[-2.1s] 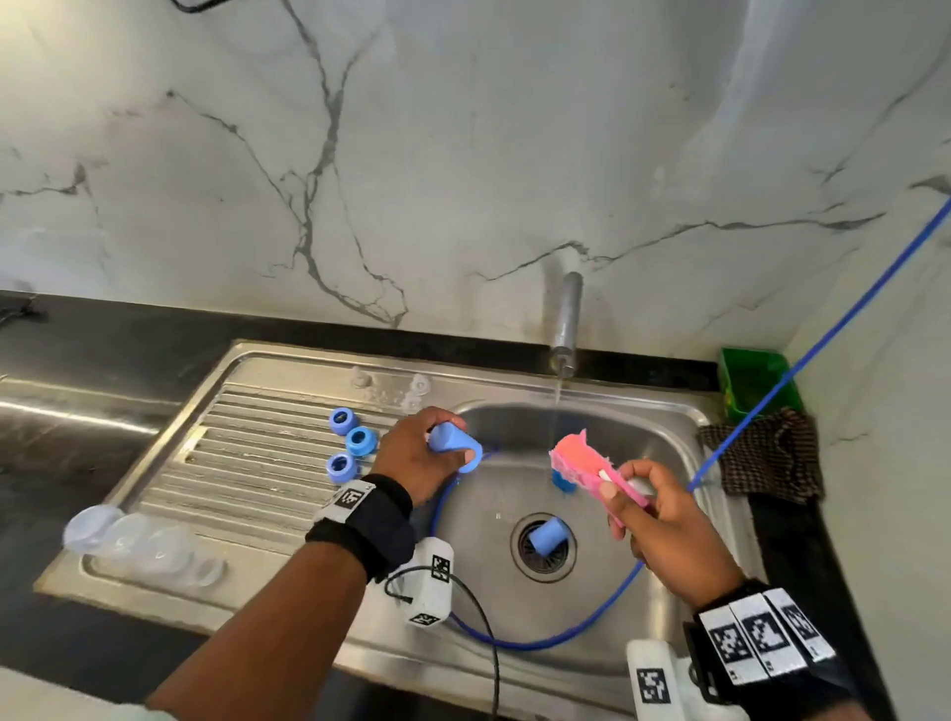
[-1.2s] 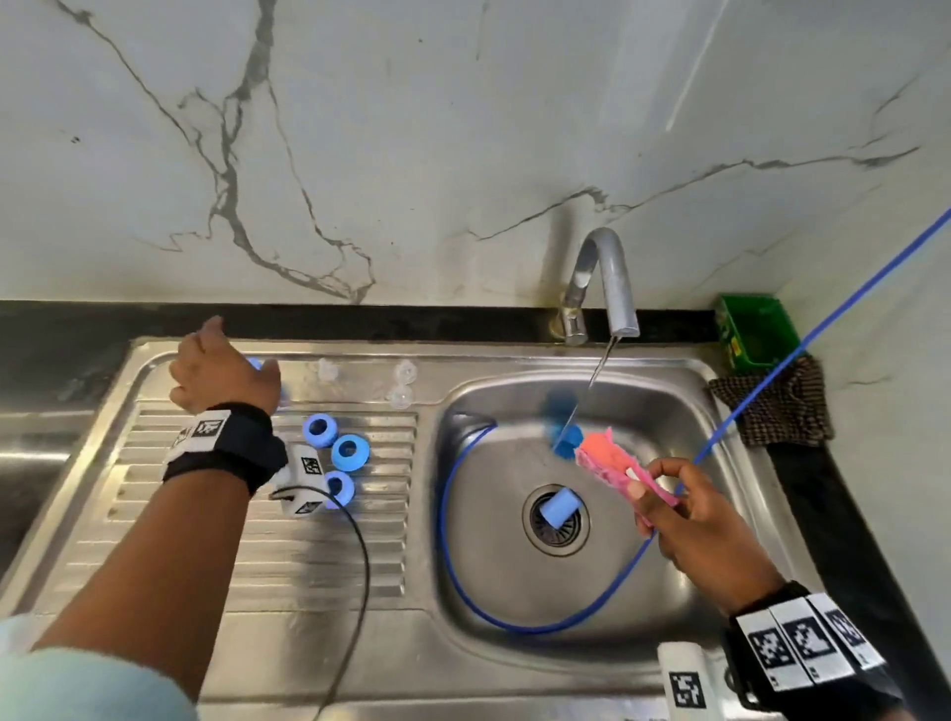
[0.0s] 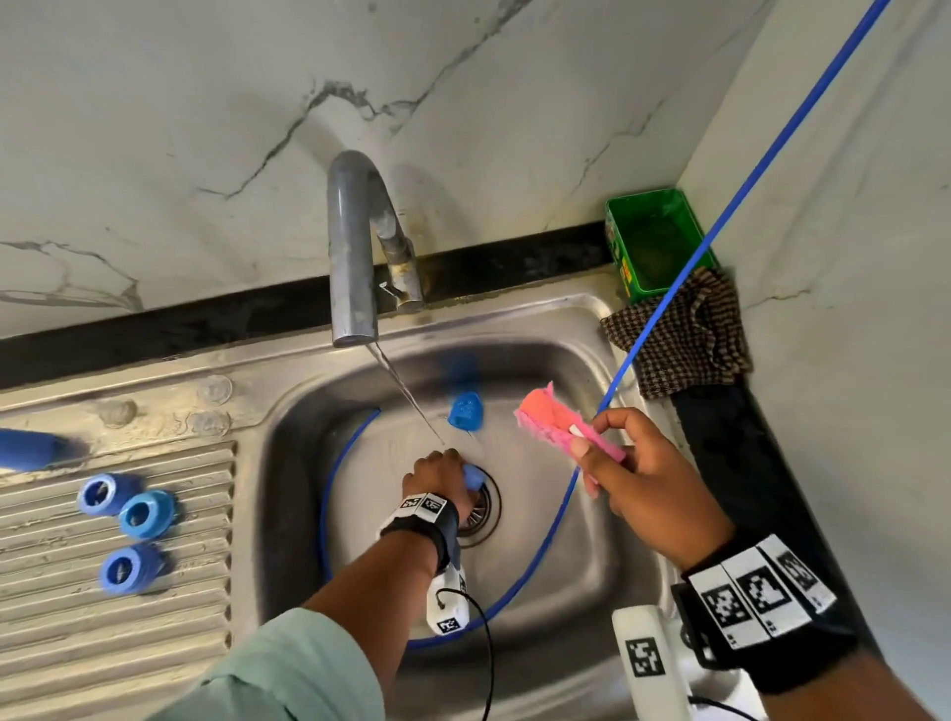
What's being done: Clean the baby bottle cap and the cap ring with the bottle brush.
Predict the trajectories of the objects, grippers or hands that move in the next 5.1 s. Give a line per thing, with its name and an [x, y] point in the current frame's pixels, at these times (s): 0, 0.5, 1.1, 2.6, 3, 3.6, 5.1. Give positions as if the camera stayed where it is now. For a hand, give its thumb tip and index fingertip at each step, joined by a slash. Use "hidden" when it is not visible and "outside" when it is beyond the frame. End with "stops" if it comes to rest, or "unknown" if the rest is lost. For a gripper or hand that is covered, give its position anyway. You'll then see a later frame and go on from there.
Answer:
pink bottle brush: [560, 422] [534, 428] [399, 533] [440, 589] [397, 670] [461, 558] [492, 494]
light blue bottle cap: [471, 477] [413, 417] [411, 548] [396, 636] [406, 582] [407, 593] [431, 557]
left hand: [472, 485]/[458, 460] [430, 434]/[405, 402] [453, 568]/[438, 490] [384, 579]/[457, 571] [377, 578]/[461, 555] [383, 555]/[455, 545] [437, 599]/[433, 507]
right hand: [574, 439]/[585, 432] [550, 463]/[557, 428] [458, 568]/[420, 491] [486, 630]/[452, 557] [470, 672]/[419, 612] [496, 607]/[468, 526] [531, 538]/[498, 454]

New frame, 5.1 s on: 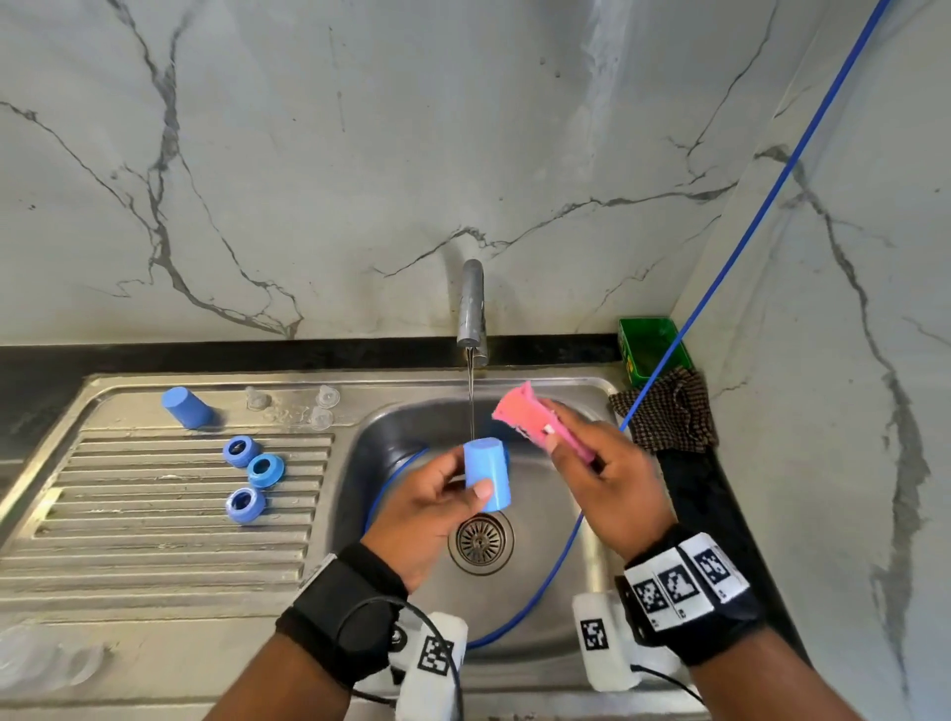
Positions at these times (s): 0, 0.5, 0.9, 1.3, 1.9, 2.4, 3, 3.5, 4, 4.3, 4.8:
pink bottle brush: [535, 418] [532, 437] [524, 463] [529, 478] [530, 478] [538, 476] [538, 475] [539, 484] [536, 486] [526, 487] [532, 479]
light blue bottle cap: [487, 473] [477, 459] [483, 456] [487, 463] [485, 458] [494, 454] [496, 458] [496, 467] [495, 472] [484, 471] [487, 467]
left hand: [490, 489]/[490, 452] [485, 474]/[468, 434] [491, 465]/[479, 432] [501, 474]/[486, 440] [496, 448]/[486, 441] [503, 443]/[504, 440] [499, 432]/[501, 447] [501, 474]/[507, 447] [503, 486]/[506, 449] [485, 454]/[494, 461] [498, 470]/[499, 448]
right hand: [552, 445]/[541, 396] [547, 451]/[534, 413] [536, 462]/[520, 441] [526, 473]/[511, 474] [512, 491]/[497, 451] [511, 480]/[500, 447] [511, 480]/[501, 453] [521, 494]/[507, 462] [520, 501]/[505, 463] [501, 497]/[490, 459] [509, 489]/[496, 457]

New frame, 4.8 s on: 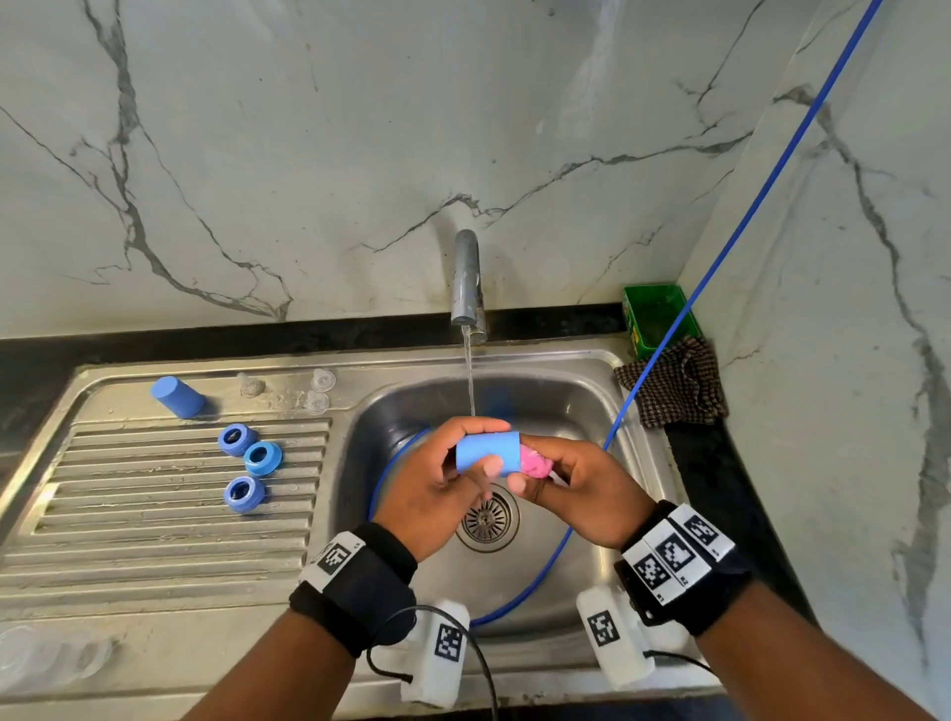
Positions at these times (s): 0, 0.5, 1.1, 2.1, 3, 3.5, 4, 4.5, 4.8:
pink bottle brush: [535, 462] [529, 452] [522, 456] [549, 406] [552, 395] [555, 387] [555, 389] [562, 401] [562, 405]
light blue bottle cap: [487, 452] [484, 442] [475, 444] [469, 407] [478, 372] [479, 357] [475, 346] [467, 329] [459, 341]
left hand: [499, 455]/[500, 432] [488, 462]/[486, 423] [481, 458]/[480, 430] [470, 418]/[467, 415] [495, 397]/[482, 371] [497, 384]/[476, 364] [493, 370]/[476, 340] [484, 352]/[475, 322] [476, 363]/[467, 334]
right hand: [512, 474]/[497, 441] [502, 469]/[488, 437] [496, 470]/[482, 432] [563, 420]/[581, 431] [564, 409]/[575, 423] [568, 401]/[578, 414] [570, 406]/[576, 419] [577, 422]/[582, 429] [576, 427]/[584, 435]

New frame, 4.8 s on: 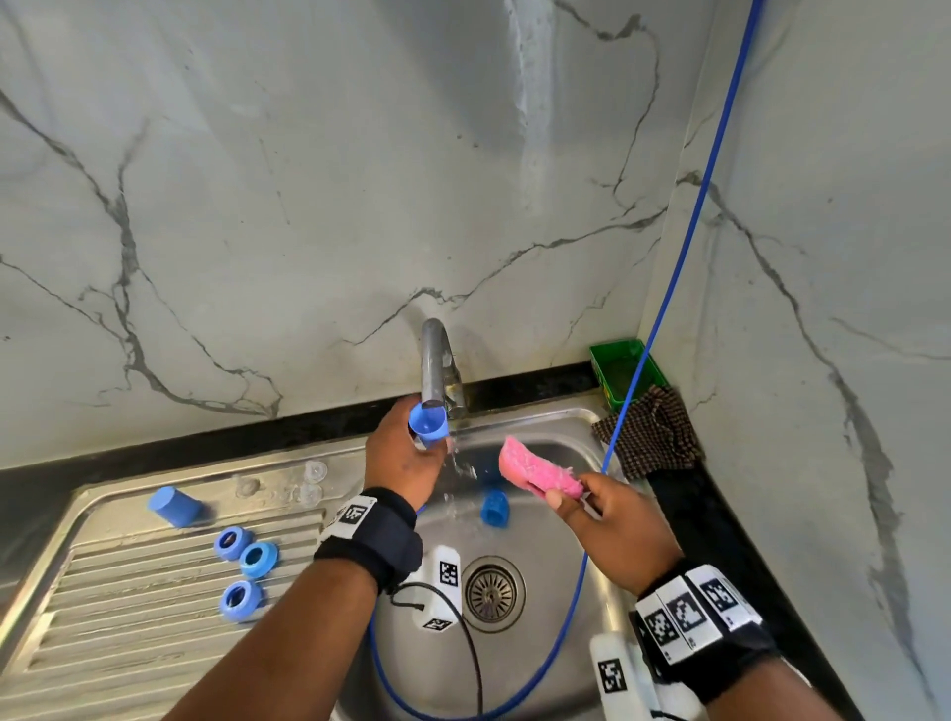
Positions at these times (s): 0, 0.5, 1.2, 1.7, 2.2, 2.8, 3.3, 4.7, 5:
pink bottle brush: [535, 470] [528, 484] [543, 504] [461, 514] [398, 549] [419, 538] [531, 518] [557, 487] [526, 504]
light blue bottle cap: [429, 422] [435, 418] [419, 492] [378, 517] [188, 521] [166, 547] stops
darker blue domed bottle cap: [495, 508] [495, 508] [495, 508] [495, 508] [495, 508] [495, 508] [495, 508] [458, 476] [442, 467]
left hand: [452, 439]/[440, 413] [454, 435]/[442, 408] [422, 472]/[430, 478] [383, 541]/[374, 496] [185, 539]/[176, 505] [170, 551]/[144, 515] [439, 557]/[442, 536] [481, 482]/[457, 457] [463, 481]/[444, 452]
right hand: [550, 491]/[561, 497] [544, 504]/[555, 509] [555, 529]/[572, 542] [473, 541]/[492, 558] [407, 575]/[431, 589] [432, 565]/[448, 579] [540, 544]/[558, 561] [573, 513]/[578, 522] [536, 542]/[549, 543]

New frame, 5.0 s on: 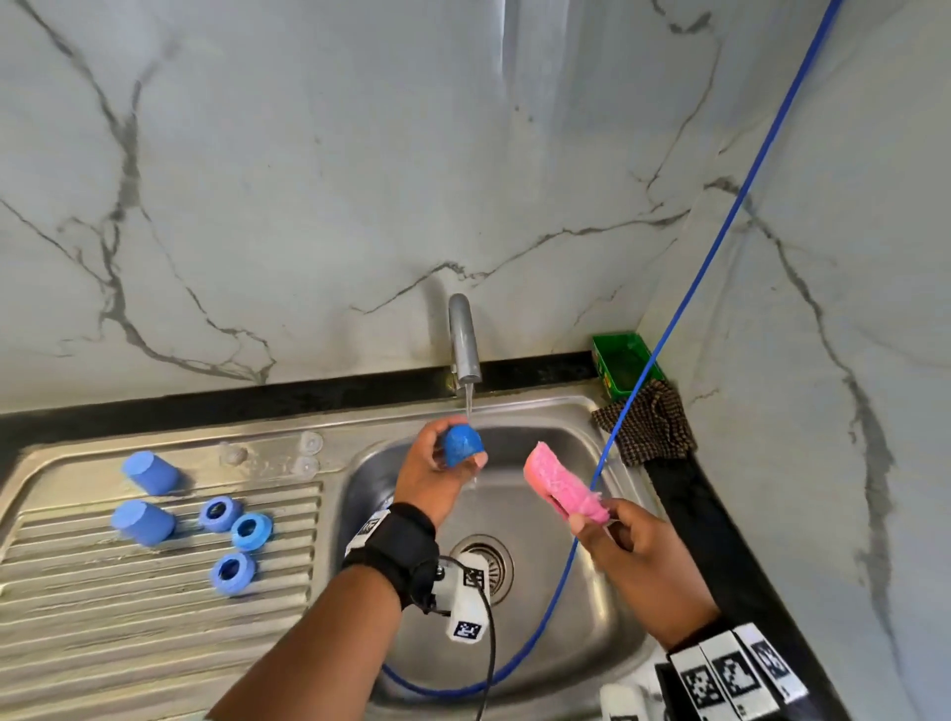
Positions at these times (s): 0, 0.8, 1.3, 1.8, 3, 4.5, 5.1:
pink bottle brush: [560, 483] [428, 506] [453, 468] [514, 458] [433, 497] [492, 475] [480, 513]
darker blue domed bottle cap: [461, 444] [417, 544] [442, 513] [499, 500] [415, 524] [479, 506] [408, 532]
left hand: [484, 459]/[465, 430] [401, 507]/[446, 526] [430, 483]/[467, 485] [486, 475]/[518, 474] [397, 507]/[440, 503] [474, 531]/[464, 489] [415, 542]/[409, 484]
right hand: [573, 519]/[580, 521] [446, 552]/[437, 499] [482, 505]/[466, 456] [542, 490]/[526, 443] [472, 554]/[452, 494] [519, 514]/[500, 468] [504, 535]/[494, 499]

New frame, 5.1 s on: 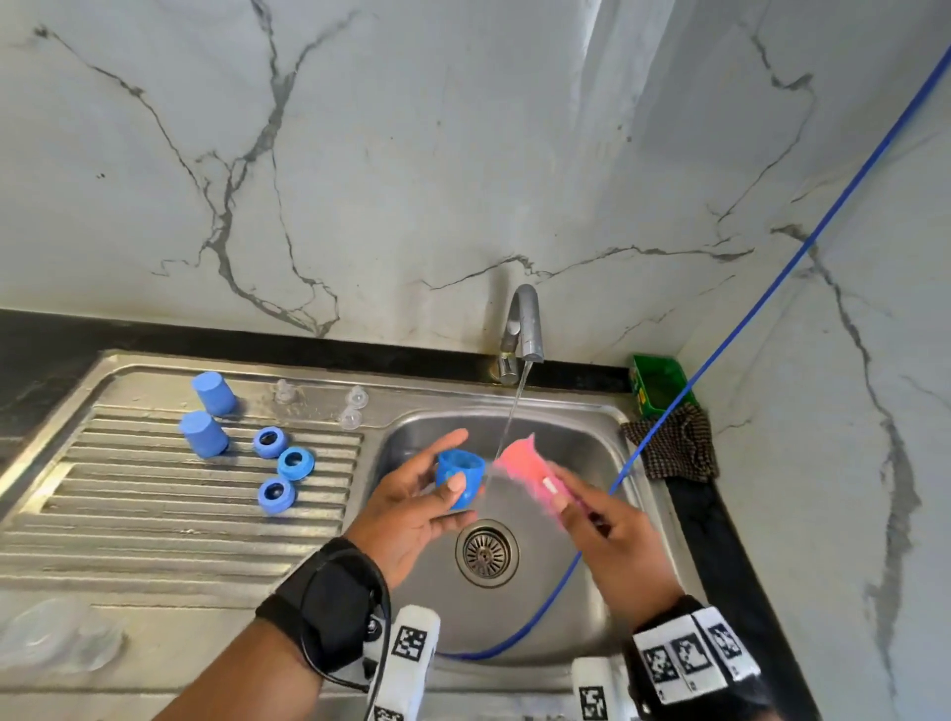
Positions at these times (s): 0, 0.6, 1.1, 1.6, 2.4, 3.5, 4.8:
pink bottle brush: [530, 471] [572, 509] [584, 481] [586, 485] [562, 493] [564, 483] [680, 488]
darker blue domed bottle cap: [461, 477] [528, 489] [549, 479] [548, 477] [522, 492] [522, 478] [537, 471]
left hand: [469, 485]/[465, 437] [544, 486]/[546, 467] [560, 494]/[562, 456] [548, 483]/[540, 437] [516, 450]/[524, 512] [519, 450]/[530, 486] [554, 493]/[536, 457]
right hand: [551, 494]/[544, 462] [550, 534]/[529, 493] [569, 485]/[548, 479] [564, 490]/[549, 483] [540, 499]/[525, 507] [536, 484]/[532, 497] [687, 520]/[690, 509]

